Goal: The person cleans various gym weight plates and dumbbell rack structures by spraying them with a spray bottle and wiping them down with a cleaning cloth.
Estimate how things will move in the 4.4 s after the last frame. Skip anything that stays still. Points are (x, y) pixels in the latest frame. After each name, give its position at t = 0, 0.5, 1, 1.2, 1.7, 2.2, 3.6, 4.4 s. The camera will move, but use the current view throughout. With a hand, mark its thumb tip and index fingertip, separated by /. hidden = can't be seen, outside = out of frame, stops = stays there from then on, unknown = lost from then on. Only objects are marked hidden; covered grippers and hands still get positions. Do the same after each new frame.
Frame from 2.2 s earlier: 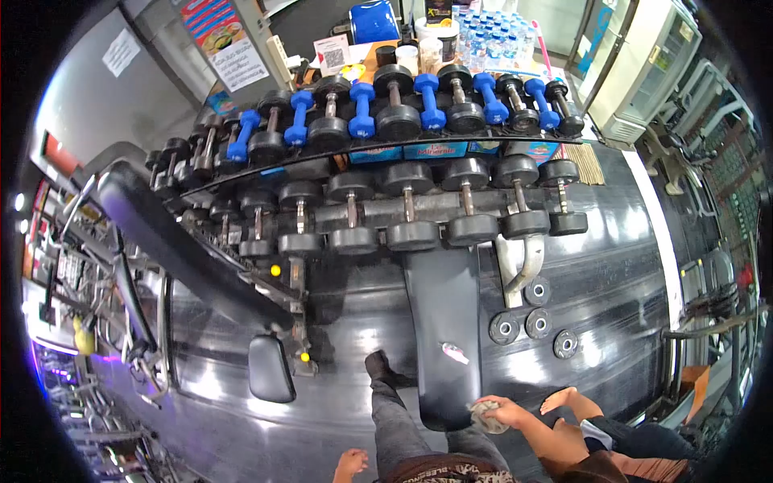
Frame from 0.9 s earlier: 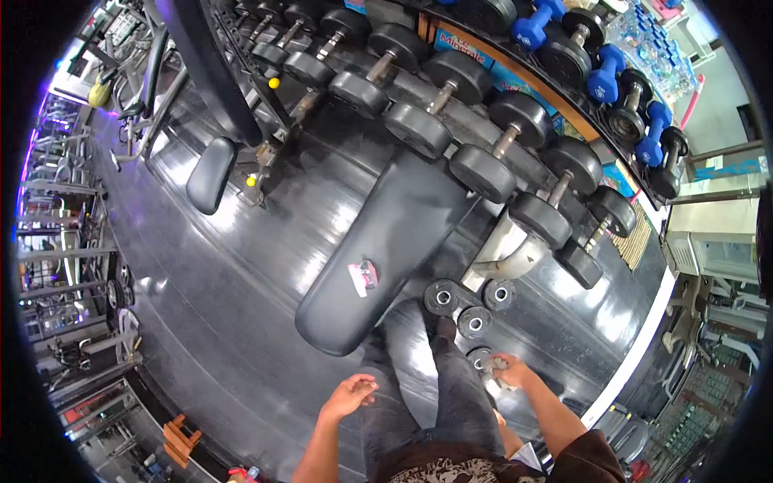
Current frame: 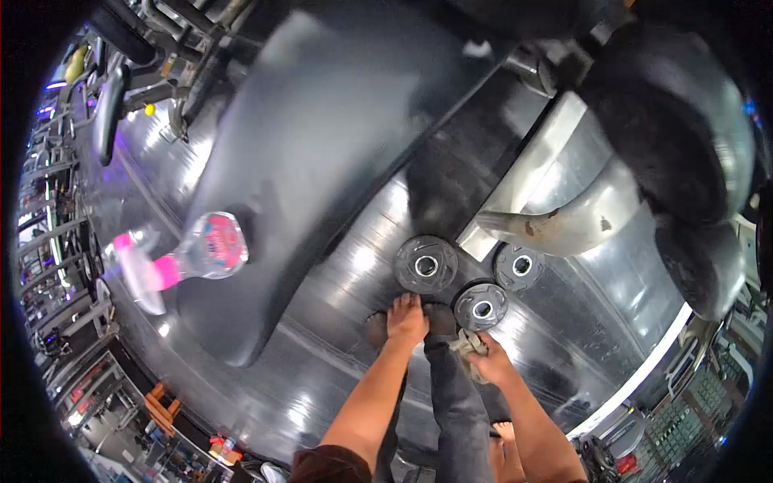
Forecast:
beige cleaning cloth: (470, 354) (484, 362) (477, 368) outside hidden hidden hidden hidden
black weight plate: (425, 264) (424, 264) (373, 374) outside hidden hidden hidden hidden
left hand: (427, 319)/(415, 296) (434, 289)/(430, 265) (339, 392)/(376, 365) outside/(265, 470) unknown
right hand: (467, 355)/(472, 336) (486, 361)/(487, 348) (483, 372)/(488, 345) outside/(509, 440) unknown

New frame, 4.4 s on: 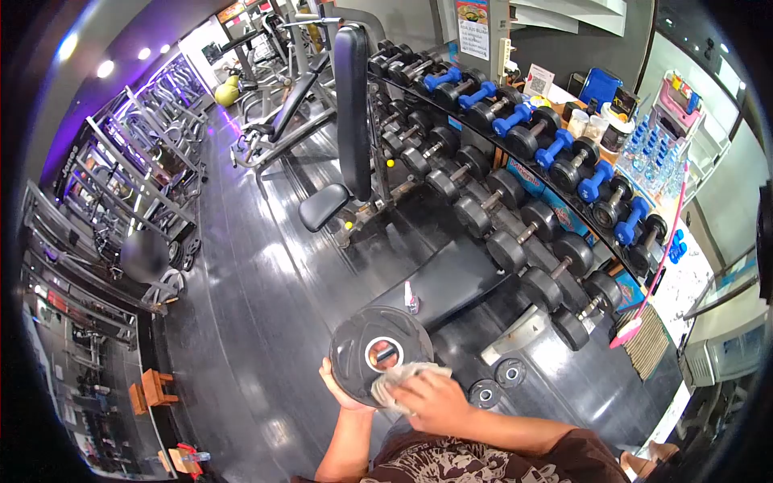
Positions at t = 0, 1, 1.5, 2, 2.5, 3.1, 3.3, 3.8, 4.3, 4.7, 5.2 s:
beige cleaning cloth: (400, 383) (457, 324) (388, 402) (399, 398) (420, 357) (377, 364) (425, 387) (420, 386) (427, 370) (475, 379) (499, 368)
black weight plate: (382, 355) (408, 362) (388, 380) (394, 376) (392, 367) (411, 375) (386, 380) (388, 377) (396, 364) (440, 371) (461, 364)
left hand: (321, 358)/(358, 335) (347, 347)/(386, 340) (376, 324)/(410, 351) (398, 312)/(424, 341) (400, 331)/(423, 317) (403, 331)/(428, 345) (382, 338)/(409, 340) (387, 349)/(404, 355) (367, 341)/(388, 349) (418, 370)/(419, 370) (447, 372)/(445, 369)
right hand: (411, 411)/(390, 391) (443, 324)/(440, 312) (400, 435)/(383, 419) (423, 417)/(404, 407) (437, 375)/(423, 358) (401, 405)/(378, 384) (444, 414)/(424, 398) (423, 416)/(420, 395) (410, 375)/(415, 357) (461, 366)/(463, 367) (498, 360)/(500, 362)

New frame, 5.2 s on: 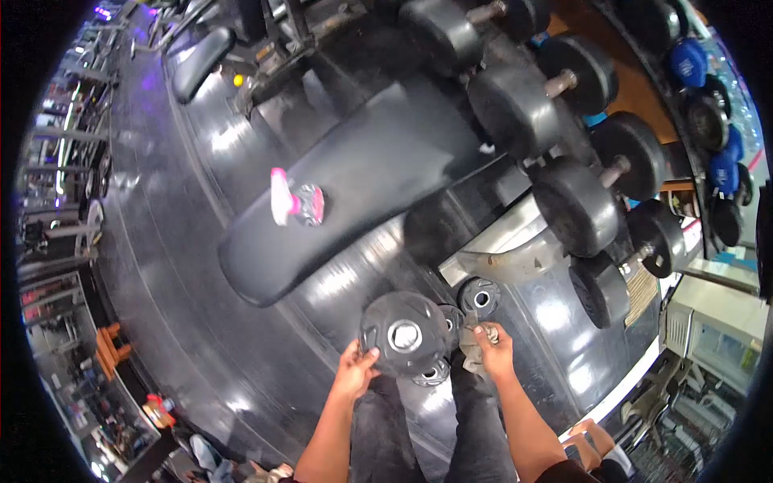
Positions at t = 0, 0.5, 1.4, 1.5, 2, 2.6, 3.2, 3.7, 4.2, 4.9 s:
beige cleaning cloth: (473, 344) (469, 360) (469, 362) (471, 362) (476, 365) (481, 383) outside hidden hidden hidden
black weight plate: (403, 334) (410, 284) (408, 264) stops
black weight plate with red label: (448, 325) (448, 325) (448, 325) (448, 325) (443, 323) (434, 338) outside outside hidden hidden
left hand: (377, 349)/(374, 339) (400, 301)/(397, 297) (400, 281)/(394, 281) (404, 286)/(396, 285) (454, 336)/(454, 325) (424, 344)/(431, 336) outside outside unknown
right hand: (473, 331)/(476, 330) (468, 355)/(469, 351) (470, 360)/(470, 357) (472, 360)/(472, 358) (477, 361)/(478, 360) (493, 372)/(488, 368) outside unknown

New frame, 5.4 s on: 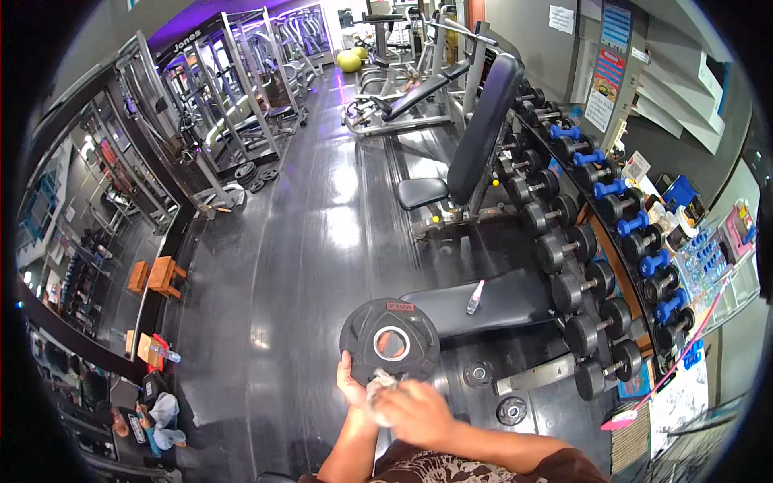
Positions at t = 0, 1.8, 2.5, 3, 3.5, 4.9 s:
beige cleaning cloth: (382, 392) (350, 341) (365, 376) (350, 344) (423, 393) (505, 383)
black weight plate with red label: (390, 344) (377, 394) (359, 392) (375, 385) (376, 378) (484, 378)
left hand: (341, 354)/(375, 334) (368, 355)/(375, 349) (359, 369)/(389, 358) (375, 358)/(393, 350) (374, 363)/(389, 354) (473, 387)/(470, 384)
right hand: (394, 418)/(377, 398) (357, 378)/(352, 351) (389, 398)/(375, 376) (368, 371)/(356, 347) (436, 421)/(421, 399) (499, 376)/(502, 376)

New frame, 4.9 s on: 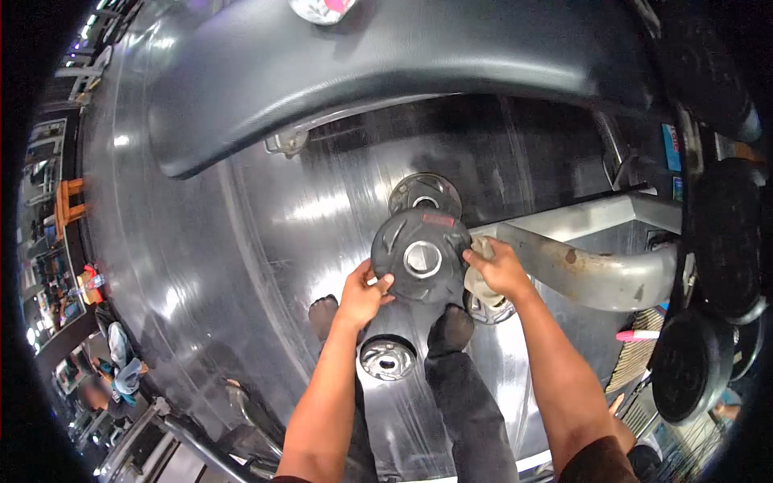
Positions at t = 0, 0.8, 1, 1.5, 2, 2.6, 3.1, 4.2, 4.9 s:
beige cleaning cloth: (482, 273) (469, 232) (470, 234) (469, 254) (454, 320) (497, 423) hidden hidden hidden
black weight plate with red label: (422, 256) (426, 209) stops
black weight plate: (388, 359) (388, 359) (388, 359) (388, 359) (386, 356) (365, 360) hidden hidden hidden
left hand: (392, 276)/(387, 261) (399, 222)/(389, 215) (400, 223)/(388, 216) (386, 323)/(382, 326) (416, 351)/(385, 363) (326, 371)/(355, 347) unknown
right hand: (467, 252)/(475, 245) (458, 207)/(468, 202) (462, 212)/(472, 206) (473, 256)/(479, 246) (459, 313)/(463, 306) (538, 402)/(504, 387) unknown

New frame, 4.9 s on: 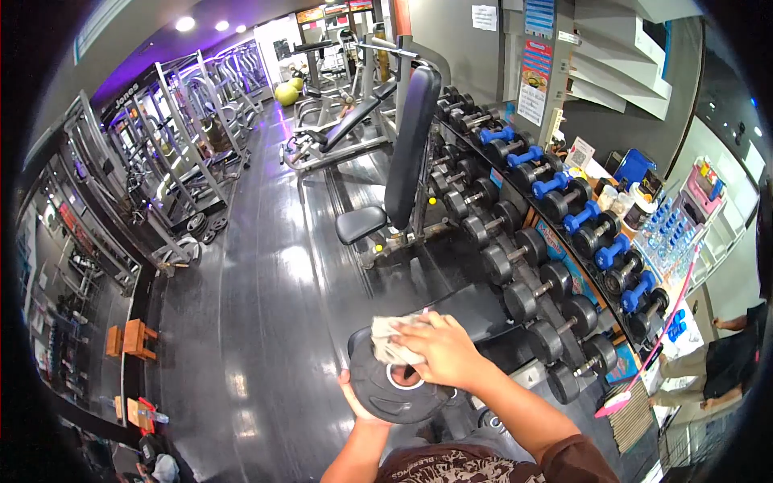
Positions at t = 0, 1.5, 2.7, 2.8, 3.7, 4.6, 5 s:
beige cleaning cloth: (394, 339) (385, 392) (383, 393) (446, 337) (386, 343) (475, 401) (512, 377)
black weight plate: (402, 374) (374, 354) (370, 348) (366, 353) (394, 392) (479, 396) (507, 410)
left hand: (340, 369)/(379, 338) (319, 358)/(355, 332) (312, 359)/(345, 331) (307, 359)/(346, 329) (365, 357)/(405, 350) (452, 372)/(470, 347) (476, 390)/(486, 372)
right hand: (420, 366)/(397, 337) (412, 416)/(387, 402) (410, 407)/(386, 392) (445, 347)/(442, 333) (386, 374)/(389, 351) (490, 421)/(477, 400) (519, 401)/(515, 380)

